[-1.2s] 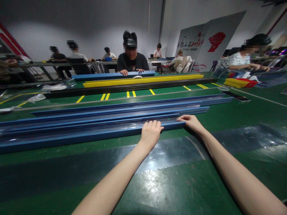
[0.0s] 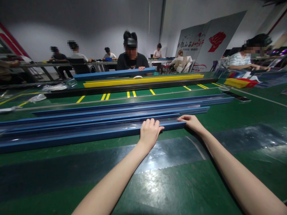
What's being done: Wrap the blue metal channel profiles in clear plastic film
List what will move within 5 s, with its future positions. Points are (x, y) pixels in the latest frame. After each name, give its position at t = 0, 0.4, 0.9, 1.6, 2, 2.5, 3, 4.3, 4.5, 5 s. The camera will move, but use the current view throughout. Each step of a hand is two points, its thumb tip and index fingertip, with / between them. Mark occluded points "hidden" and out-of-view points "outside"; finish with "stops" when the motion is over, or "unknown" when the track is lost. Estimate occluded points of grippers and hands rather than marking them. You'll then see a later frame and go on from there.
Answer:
blue metal channel with clear film: (87, 133) (87, 133) (86, 133) (85, 134) (84, 133) (81, 134) (72, 136) (46, 139) (46, 140) (43, 141)
left hand: (163, 128)/(157, 126) (163, 128)/(157, 126) (163, 128)/(157, 126) (163, 128)/(158, 126) (158, 128)/(157, 128) (156, 127)/(158, 127) (154, 123)/(153, 125) (138, 134)/(132, 129) stops
right hand: (178, 119)/(178, 122) (178, 120)/(178, 122) (177, 120)/(178, 122) (181, 112)/(180, 118) (165, 124)/(165, 128) (164, 127)/(165, 128) (163, 127)/(165, 128) (164, 127)/(165, 128) (161, 129)/(161, 125) (147, 131)/(148, 129)

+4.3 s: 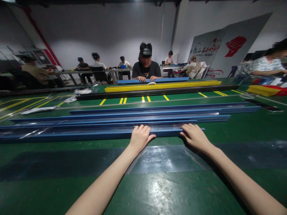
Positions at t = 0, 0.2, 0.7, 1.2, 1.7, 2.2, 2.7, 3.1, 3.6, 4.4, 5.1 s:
blue metal channel with clear film: (84, 133) (84, 133) (82, 134) (83, 134) (84, 134) (84, 134) (85, 134) (84, 134) (83, 134) (84, 134) (95, 134)
right hand: (181, 132)/(182, 133) (178, 134)/(178, 130) (164, 135)/(164, 133) (164, 135)/(163, 131) (164, 135)/(161, 129) (164, 133)/(166, 133) (163, 133)/(165, 132) (162, 132)/(162, 133) (162, 132)/(163, 133) (163, 132)/(165, 133) (179, 130)/(180, 132)

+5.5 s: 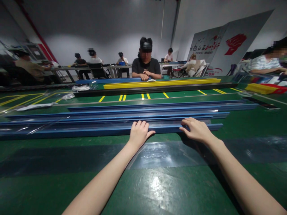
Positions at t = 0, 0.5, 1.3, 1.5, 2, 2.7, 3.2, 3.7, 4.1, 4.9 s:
blue metal channel with clear film: (98, 130) (99, 130) (100, 130) (100, 130) (100, 130) (100, 130) (101, 130) (100, 130) (101, 131) (115, 129)
right hand: (180, 127)/(182, 127) (167, 130)/(169, 128) (169, 131)/(164, 126) (168, 132)/(163, 126) (167, 134)/(162, 124) (163, 130)/(162, 125) (164, 128)/(164, 127) (160, 128)/(162, 130) (163, 129)/(164, 130) (180, 127)/(181, 127)

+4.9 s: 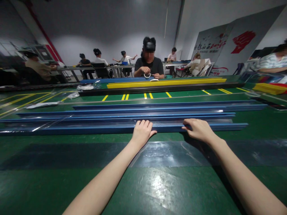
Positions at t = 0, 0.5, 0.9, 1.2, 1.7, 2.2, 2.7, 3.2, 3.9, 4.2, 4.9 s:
blue metal channel with clear film: (118, 128) (119, 128) (119, 128) (125, 128) (126, 128) (127, 128) stops
left hand: (156, 132)/(151, 127) (156, 132)/(150, 128) (157, 131)/(154, 123) (157, 131)/(155, 123) (158, 131)/(151, 128) stops
right hand: (183, 127)/(184, 127) (171, 128)/(174, 127) (173, 127)/(177, 128) (180, 127)/(185, 129) (176, 128)/(173, 126) (172, 129)/(170, 126) (173, 129)/(170, 126) (173, 129)/(170, 125) (173, 129)/(170, 125) (173, 129)/(170, 126) (164, 128)/(165, 129)

